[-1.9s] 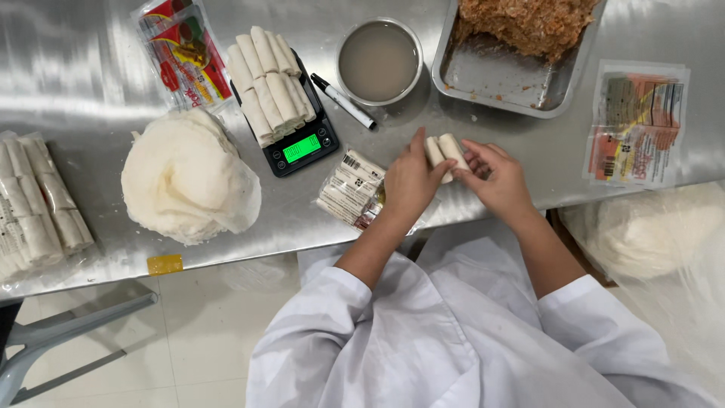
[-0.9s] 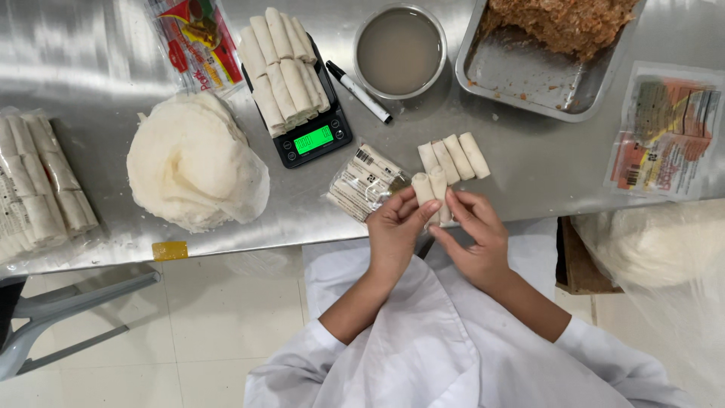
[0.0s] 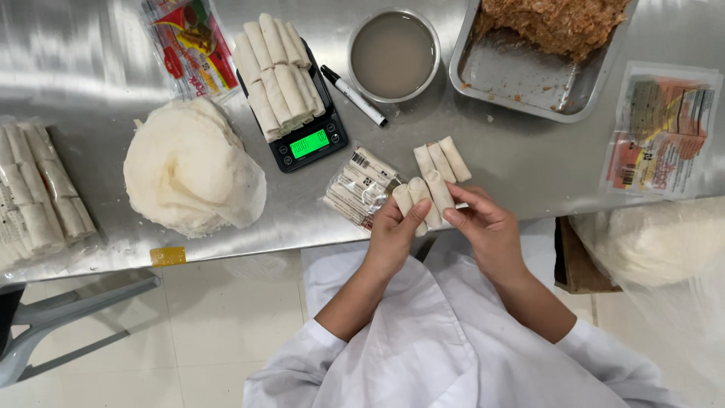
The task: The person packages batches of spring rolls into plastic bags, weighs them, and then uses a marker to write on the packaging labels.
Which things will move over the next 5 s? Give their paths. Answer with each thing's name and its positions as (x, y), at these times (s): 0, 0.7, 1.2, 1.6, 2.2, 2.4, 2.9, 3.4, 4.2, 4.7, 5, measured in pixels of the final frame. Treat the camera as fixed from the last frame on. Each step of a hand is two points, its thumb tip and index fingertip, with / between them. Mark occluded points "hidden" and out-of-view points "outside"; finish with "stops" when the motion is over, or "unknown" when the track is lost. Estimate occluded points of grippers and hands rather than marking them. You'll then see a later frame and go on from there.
clear printed plastic bag: (362, 188) (362, 188) (362, 188) (362, 188) (362, 188) (362, 188) (362, 188) (382, 204) (385, 201) (370, 197) (375, 197)
bunch of white spring rolls: (424, 199) (410, 211) (398, 208) (408, 215) (393, 210) (409, 214) (451, 233) (465, 257) (411, 209) hidden hidden
left hand: (425, 202)/(424, 189) (429, 196)/(426, 180) (406, 188)/(412, 177) (429, 206)/(421, 195) (415, 186)/(407, 186) (423, 207)/(415, 199) (459, 209)/(463, 209) (391, 220)/(403, 204) (365, 198)/(346, 164) (382, 219)/(388, 191) (390, 225)/(401, 199)
right hand: (443, 212)/(449, 183) (416, 234)/(427, 198) (463, 181)/(464, 162) (437, 224)/(435, 200) (447, 183)/(450, 165) (443, 213)/(443, 194) (463, 269)/(483, 214) (484, 273)/(476, 227) (418, 237)/(428, 190) (417, 221)/(425, 195) (441, 180)/(446, 172)

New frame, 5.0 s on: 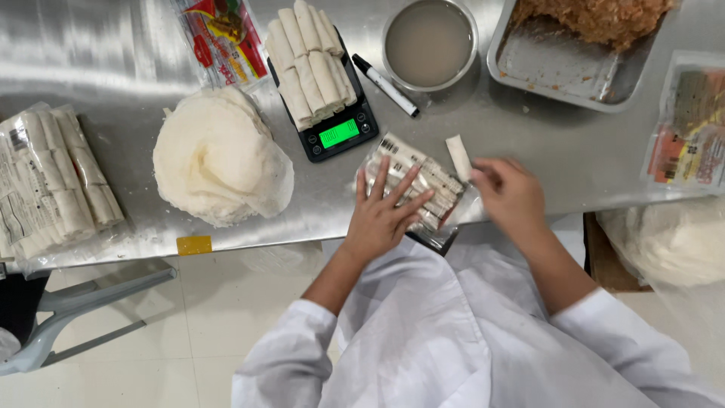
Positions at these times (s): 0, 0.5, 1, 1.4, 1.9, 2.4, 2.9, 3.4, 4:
clear printed plastic bag: (415, 188) (425, 167) (424, 169) (424, 167) (419, 165) (421, 160) (418, 179) (418, 183) (416, 201)
white spring roll: (459, 158) (467, 153) (486, 233) (434, 229) hidden hidden hidden hidden hidden
left hand: (424, 218)/(436, 192) (451, 238)/(431, 209) (433, 231)/(433, 230) (433, 235)/(432, 231) (436, 229)/(425, 222) (430, 219)/(437, 198) (409, 241)/(424, 219) (413, 239)/(428, 222) (398, 242)/(402, 244)
right hand: (472, 175)/(477, 166) (475, 175)/(481, 156) (508, 242)/(499, 234) (446, 240)/(441, 226) (432, 211)/(457, 164) (448, 202)/(474, 149) (433, 237)/(426, 212) (433, 234)/(422, 217) (454, 202)/(455, 181)

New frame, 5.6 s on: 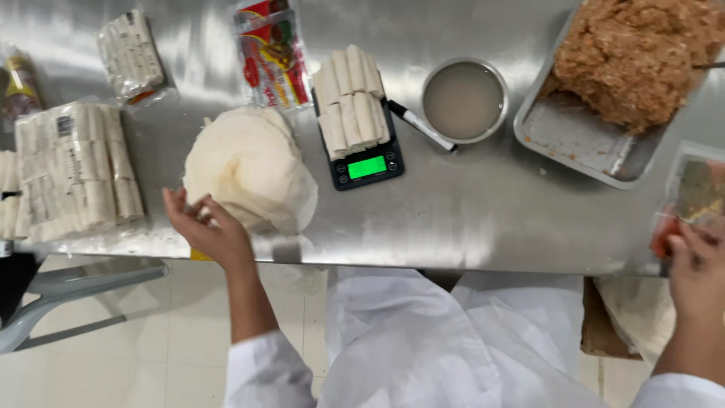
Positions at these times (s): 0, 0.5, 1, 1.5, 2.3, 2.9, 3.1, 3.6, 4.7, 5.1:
clear printed plastic bag: (693, 204) (698, 234) (457, 259) (443, 272) (392, 232) (349, 213) stops
bunch of white spring rolls: (353, 122) (353, 122) (353, 122) (353, 122) (353, 122) (354, 113) (371, 127) (476, 194) (467, 201) (465, 212)
left hand: (210, 202)/(175, 187) (463, 254)/(461, 226) (439, 254)/(449, 245) (429, 270)/(426, 251) (416, 258)/(432, 227) (340, 116)/(322, 108) (367, 134)/(346, 123) (470, 198)/(458, 175) (448, 211)/(439, 182) (465, 235)/(459, 209)
right hand: (665, 237)/(683, 226) (615, 257)/(622, 255) (467, 251)/(463, 246) (480, 286)/(441, 276) (423, 230)/(407, 222) (361, 113)/(368, 93) (378, 132)/(394, 111) (484, 207)/(503, 179) (489, 224)/(495, 202) (476, 239)/(487, 211)

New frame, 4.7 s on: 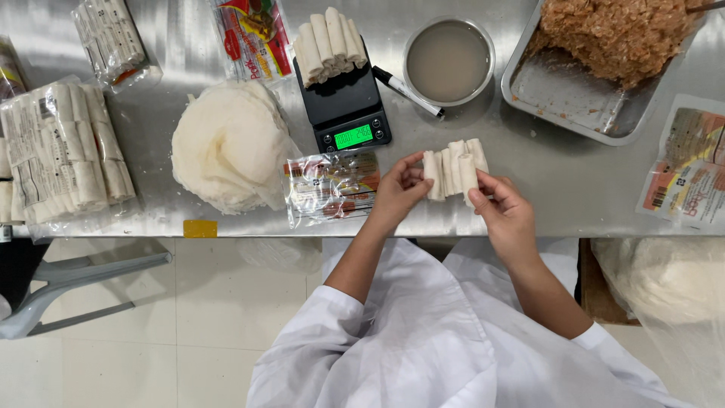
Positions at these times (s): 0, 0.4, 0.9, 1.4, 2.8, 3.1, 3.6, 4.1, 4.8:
bunch of white spring rolls: (453, 172) (448, 181) (410, 205) (424, 215) (427, 200) (429, 200) (426, 202) (415, 208) (419, 218)
left hand: (434, 183)/(424, 154) (447, 203)/(442, 178) (431, 188)/(434, 181) (439, 199)/(449, 203) (446, 188)/(447, 176) (448, 188)/(450, 178) (447, 191)/(448, 184) (442, 205)/(430, 204) (431, 206)/(440, 199)
right hand: (473, 192)/(478, 170) (458, 206)/(468, 177) (429, 214)/(440, 184) (452, 203)/(441, 203) (490, 178)/(494, 160) (499, 173)/(501, 154) (481, 193)/(479, 172) (463, 210)/(458, 190) (459, 194)/(464, 170)

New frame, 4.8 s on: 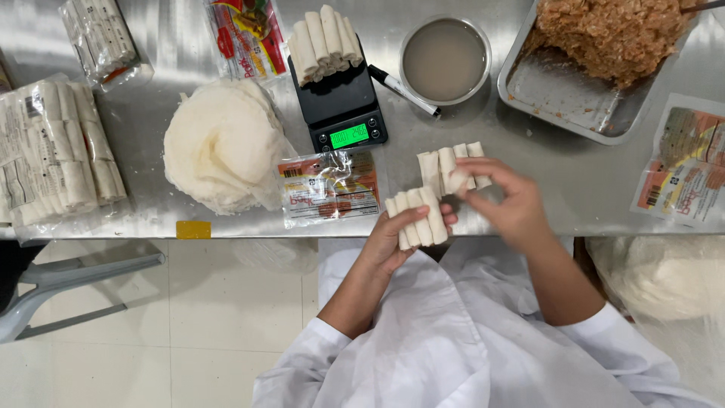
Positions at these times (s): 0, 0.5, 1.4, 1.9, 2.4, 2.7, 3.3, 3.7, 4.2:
clear printed plastic bag: (330, 187) (330, 187) (330, 187) (335, 190) (333, 196) (354, 196) (395, 215) (389, 207) (370, 208)
bunch of white spring rolls: (417, 218) (402, 214) (427, 197) (407, 207) (400, 213) (391, 202) (371, 212) (369, 198) (353, 194)
left hand: (429, 206)/(438, 198) (412, 210)/(405, 211) (415, 206)/(424, 215) (368, 205)/(372, 199) (376, 219)/(375, 212) (397, 226)/(397, 216) (346, 228)/(350, 232) (356, 228)/(372, 242) (394, 239)/(396, 249)
right hand: (457, 193)/(461, 169) (434, 223)/(439, 197) (439, 220)/(444, 174) (413, 230)/(420, 183) (402, 242)/(411, 199) (400, 234)/(407, 193) (408, 201)/(393, 189) (420, 221)/(414, 204) (393, 233)/(386, 205)

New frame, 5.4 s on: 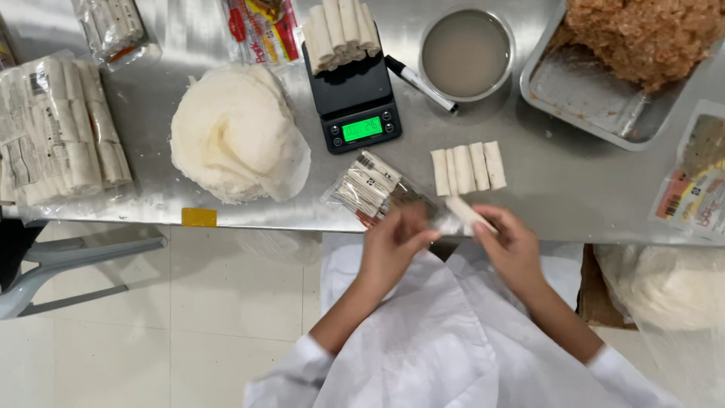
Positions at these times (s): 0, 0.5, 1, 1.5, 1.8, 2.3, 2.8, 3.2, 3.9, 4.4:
clear printed plastic bag: (379, 193) (382, 202) (382, 202) (384, 199) (386, 202) (396, 207) (374, 197) stops
bunch of white spring rolls: (468, 169) (468, 169) (468, 169) (468, 169) (468, 169) (468, 169) (469, 174) (446, 215) (412, 210) (422, 222)
left hand: (436, 236)/(419, 222) (408, 241)/(406, 251) (412, 245)/(412, 250) (364, 211)/(354, 188) (369, 220)/(381, 192) (409, 173)/(410, 159) (458, 190)/(448, 163) (447, 224)/(444, 194) (422, 187)/(434, 181) (468, 222)/(452, 218)
right hand: (473, 230)/(473, 216) (399, 230)/(391, 220) (384, 238)/(378, 231) (400, 211)/(388, 204) (402, 215)/(392, 205) (504, 194)/(500, 188) (494, 194)/(499, 170) (451, 238)/(464, 201) (494, 180)/(497, 160) (449, 232)/(442, 213)

